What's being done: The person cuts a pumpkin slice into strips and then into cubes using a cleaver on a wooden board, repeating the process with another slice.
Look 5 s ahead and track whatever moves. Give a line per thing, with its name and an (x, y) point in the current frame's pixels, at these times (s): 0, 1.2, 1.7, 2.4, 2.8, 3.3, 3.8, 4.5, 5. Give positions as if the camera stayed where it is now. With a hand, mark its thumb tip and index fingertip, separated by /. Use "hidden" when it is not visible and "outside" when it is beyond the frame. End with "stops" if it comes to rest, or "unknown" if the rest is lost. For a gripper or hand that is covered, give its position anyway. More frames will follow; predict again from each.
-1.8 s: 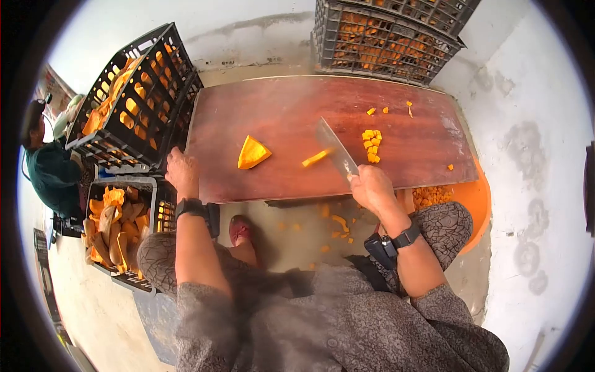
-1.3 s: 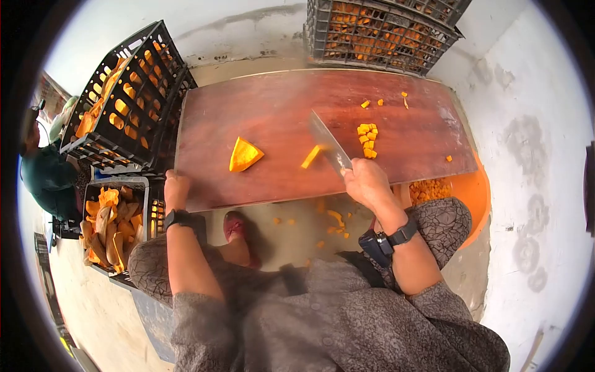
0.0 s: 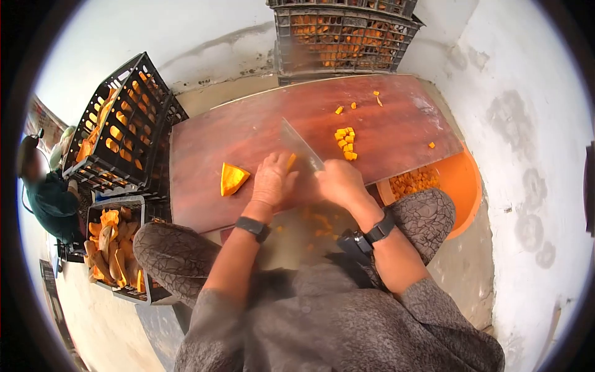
steel cleaver: (301, 146) (293, 151) (297, 145) (284, 151) (293, 150) (288, 159) (289, 152) (287, 146) (286, 161)
left hand: (292, 172)/(289, 157) (282, 171)/(283, 167) (282, 173)/(284, 164) (282, 172)/(281, 167) (280, 172)/(282, 164) (280, 174)/(280, 167) stops
right hand: (318, 175)/(325, 179) (311, 178)/(321, 180) (313, 168)/(323, 173) (303, 178)/(310, 178) (310, 174)/(321, 176) (309, 186)/(318, 188) (305, 177)/(315, 178) (304, 174)/(309, 175) (307, 189)/(317, 190)

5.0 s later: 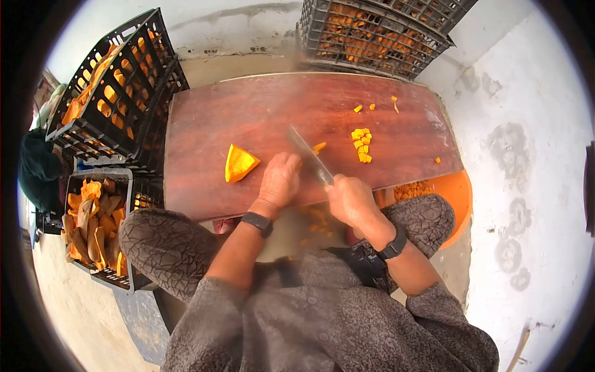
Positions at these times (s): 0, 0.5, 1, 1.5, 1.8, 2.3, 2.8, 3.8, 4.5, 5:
steel cleaver: (310, 155) (302, 149) (309, 152) (315, 150) (313, 153) (305, 151) (298, 144) (287, 133) (290, 140) (304, 145)
triangular pumpkin slice: (239, 163) (239, 163) (239, 163) (242, 163) (245, 164) (260, 166) (272, 161) (278, 160) (279, 161) (281, 167)
left hand: (295, 169)/(297, 162) (294, 168)/(297, 163) (294, 163)/(296, 156) (231, 152)/(226, 140) (237, 161)/(232, 148) (250, 162)/(245, 156) (260, 157)/(252, 154) (265, 155)/(258, 153) (269, 160)/(259, 158) (272, 164)/(262, 162)
right hand: (329, 188)/(337, 191) (320, 181)/(324, 182) (325, 185)/(332, 187) (329, 181)/(336, 182) (328, 183)/(336, 184) (326, 176)/(332, 177) (320, 171)/(329, 173) (305, 158)/(314, 161) (315, 165)/(319, 167) (326, 174)/(327, 176)

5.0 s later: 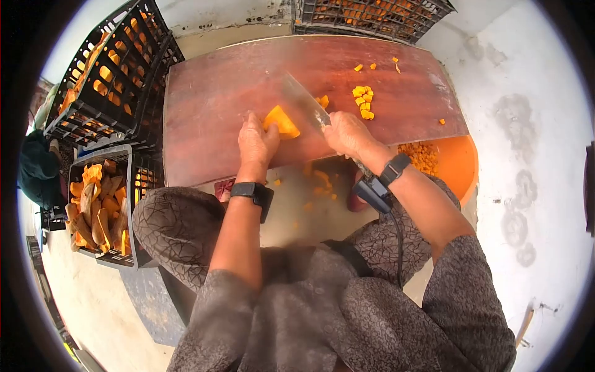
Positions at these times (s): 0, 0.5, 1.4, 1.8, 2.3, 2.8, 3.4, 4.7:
steel cleaver: (304, 100) (296, 111) (307, 104) (312, 103) (292, 120) (307, 119) (331, 113) (308, 116)
triangular pumpkin slice: (281, 124) (279, 125) (279, 125) (279, 125) (279, 125) (279, 125) (250, 136) (295, 132)
reddish wooden board: (312, 102) (312, 102) (312, 102) (317, 98) (300, 102) (294, 109) stops
left hand: (272, 121)/(261, 120) (279, 149)/(259, 129) (162, 155)/(163, 153) (170, 155)/(178, 164) (149, 168)/(153, 179) (130, 148)/(127, 146) (245, 143)/(250, 121) (295, 144)/(296, 134)
right hand: (327, 128)/(329, 131) (325, 136)/(328, 139) (327, 130)/(332, 131) (327, 129)/(334, 131) (312, 146)/(316, 153) (326, 145)/(333, 151) (347, 142)/(353, 145) (331, 147)/(342, 151)

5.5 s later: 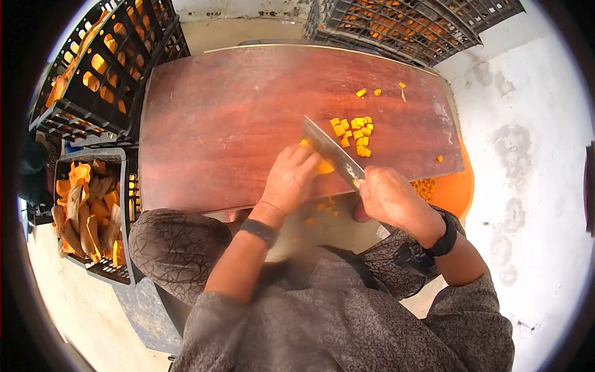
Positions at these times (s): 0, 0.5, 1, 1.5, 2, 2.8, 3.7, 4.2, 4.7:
steel cleaver: (332, 153) (323, 143) (323, 148) (318, 140) (310, 136) (317, 136) (324, 146) (324, 148) (309, 137)
left hand: (312, 172)/(318, 158) (311, 173)/(319, 158) (310, 173)/(320, 156) (306, 166)/(316, 150) (307, 167)/(317, 152) (310, 166)/(313, 150) (308, 164)/(311, 157) (302, 165)/(310, 155) (303, 164)/(311, 155)
right hand: (360, 185)/(367, 191) (347, 178)/(357, 181) (347, 184)/(356, 185) (346, 175)/(355, 177) (337, 169)/(345, 170) (338, 171)/(347, 173) (350, 181)/(360, 182) (356, 182)/(364, 185) (337, 171)/(345, 173)

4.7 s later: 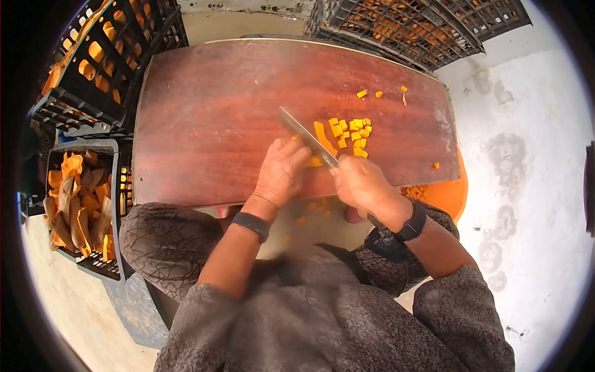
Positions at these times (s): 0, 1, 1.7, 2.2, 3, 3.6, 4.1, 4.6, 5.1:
steel cleaver: (308, 137) (317, 146) (321, 144) (320, 151) (314, 144) (308, 142) (308, 124) (315, 147) (312, 150)
right hand: (335, 173)/(342, 175) (341, 181)/(350, 183) (346, 181)/(356, 184) (347, 188)/(357, 192) (339, 180)/(348, 183) (332, 186)/(337, 187) (326, 162)/(330, 166) (339, 188)/(347, 190) (337, 189)/(345, 192)

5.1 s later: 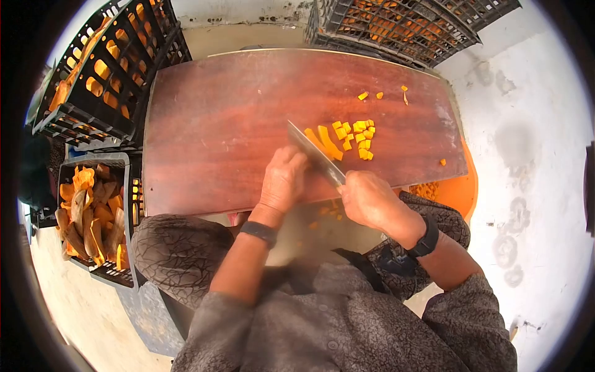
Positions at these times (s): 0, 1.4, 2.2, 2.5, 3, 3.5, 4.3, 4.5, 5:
steel cleaver: (315, 153) (354, 143) (331, 163) (349, 155) (358, 151) (356, 152) (353, 158) (351, 162) (349, 160)
triangular pumpkin slice: (306, 160) (321, 146) (277, 139) stops
curved pumpkin strip: (329, 143) (329, 143) (329, 143) (300, 165) (326, 155) (326, 154) (325, 156) stops
left hand: (302, 164)/(305, 162) (322, 174)/(308, 141) (279, 159)/(289, 134) (317, 184)/(320, 163) (322, 179)/(326, 166) (322, 179)/(331, 162) (319, 170)/(324, 158) (319, 171)/(323, 159) (314, 169)/(314, 162)
right hand: (342, 190)/(350, 193) (366, 180)/(373, 184) (345, 202)/(349, 205) (358, 195)/(362, 200) (365, 189)/(371, 197) (365, 187)/(368, 190) (367, 199)/(375, 203) stops

